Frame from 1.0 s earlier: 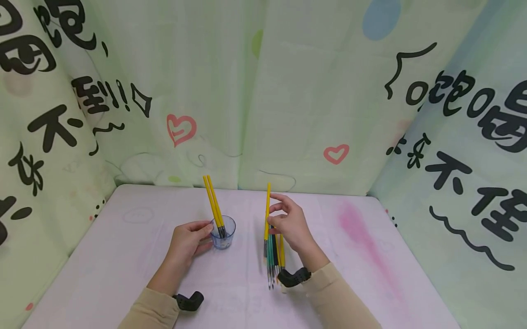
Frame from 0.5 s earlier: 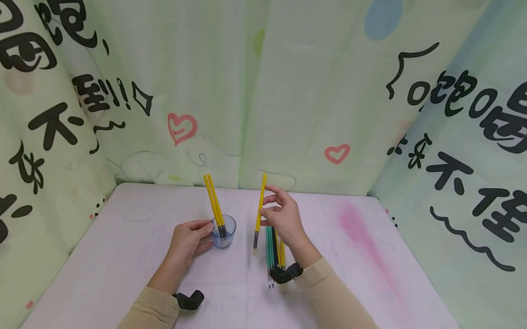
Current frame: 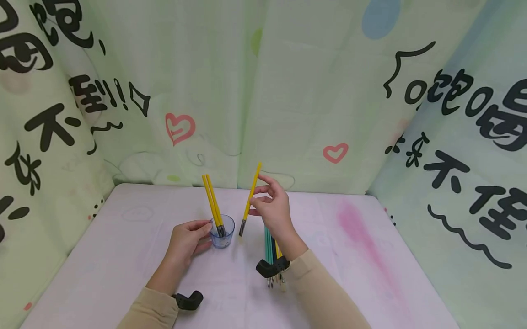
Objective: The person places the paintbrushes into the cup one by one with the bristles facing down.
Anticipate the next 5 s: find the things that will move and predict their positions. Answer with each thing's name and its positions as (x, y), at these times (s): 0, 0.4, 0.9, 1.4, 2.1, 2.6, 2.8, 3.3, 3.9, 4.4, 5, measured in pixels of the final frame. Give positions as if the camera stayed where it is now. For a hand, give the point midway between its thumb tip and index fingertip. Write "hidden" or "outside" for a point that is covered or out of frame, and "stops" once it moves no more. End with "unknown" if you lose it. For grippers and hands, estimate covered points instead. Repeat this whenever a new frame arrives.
thick yellow paintbrush: (249, 203) (242, 194) (239, 195) (236, 197) (229, 205) (217, 208) stops
right hand: (261, 185) (254, 180) (250, 181) (246, 182) (237, 193) (232, 201) (234, 202) (244, 203) (253, 207) (260, 209) (270, 210)

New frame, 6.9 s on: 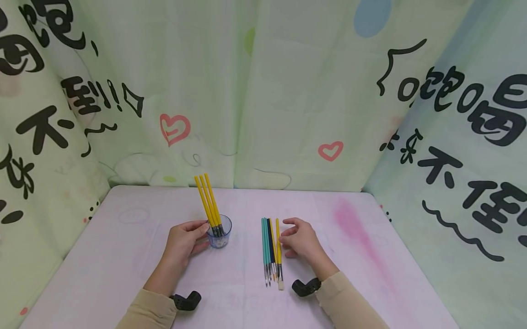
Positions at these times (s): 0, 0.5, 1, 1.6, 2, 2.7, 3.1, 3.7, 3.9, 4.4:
thick yellow paintbrush: (279, 254) (279, 254) (279, 254) (282, 253) (283, 252) (284, 249) (283, 242) (280, 232) (277, 229) (271, 220)
right hand: (287, 228) (286, 231) (284, 233) (285, 234) (286, 233) (288, 227) (288, 220) (289, 211) (288, 207) (284, 199)

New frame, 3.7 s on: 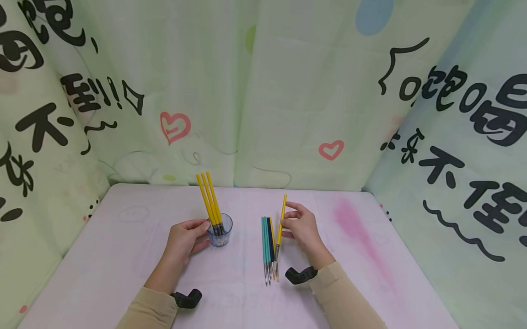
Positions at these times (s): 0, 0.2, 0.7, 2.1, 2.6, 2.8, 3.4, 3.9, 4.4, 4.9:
thick yellow paintbrush: (280, 231) (277, 228) (272, 219) (246, 196) (238, 194) (235, 198) (231, 202) (226, 205) stops
right hand: (290, 210) (288, 206) (284, 198) (259, 177) (250, 177) (247, 180) (240, 187) (235, 191) (237, 200) (246, 201)

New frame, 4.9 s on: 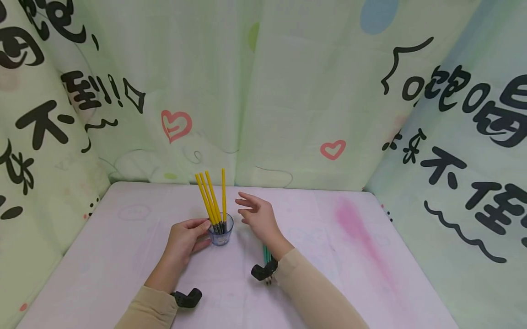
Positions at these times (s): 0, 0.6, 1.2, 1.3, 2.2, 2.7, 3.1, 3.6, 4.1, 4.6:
right hand: (247, 200) (259, 201) (272, 204) (275, 204) (285, 214) (283, 224) (281, 229) stops

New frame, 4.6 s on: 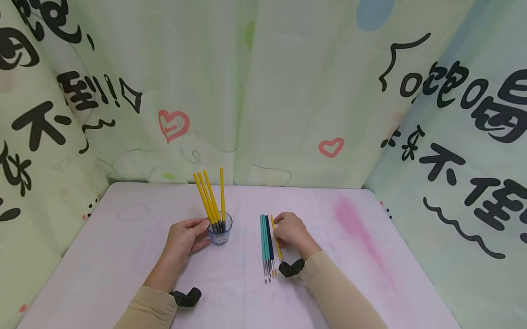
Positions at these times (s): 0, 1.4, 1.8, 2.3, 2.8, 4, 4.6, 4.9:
thin yellow paintbrush: (278, 246) (266, 226) (260, 216) (251, 200) (247, 194) (229, 207) (224, 205) (224, 205)
right hand: (283, 228) (273, 204) (270, 194) (264, 183) (262, 178) (240, 192) (240, 198) (243, 199)

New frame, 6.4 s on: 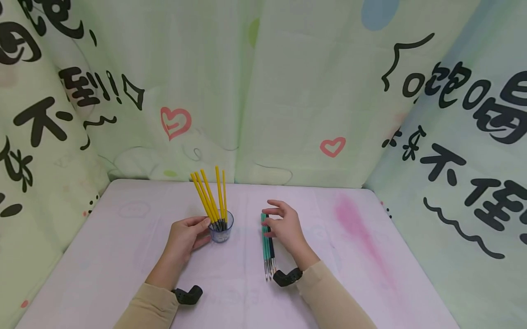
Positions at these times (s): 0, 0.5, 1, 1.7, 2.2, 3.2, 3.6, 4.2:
thin dark paintbrush: (273, 245) (273, 245) (273, 245) (273, 245) (276, 244) (279, 241) (275, 235) (267, 220)
right hand: (273, 208) (281, 216) (281, 224) (279, 227) (282, 227) (284, 222) (281, 217) (274, 201)

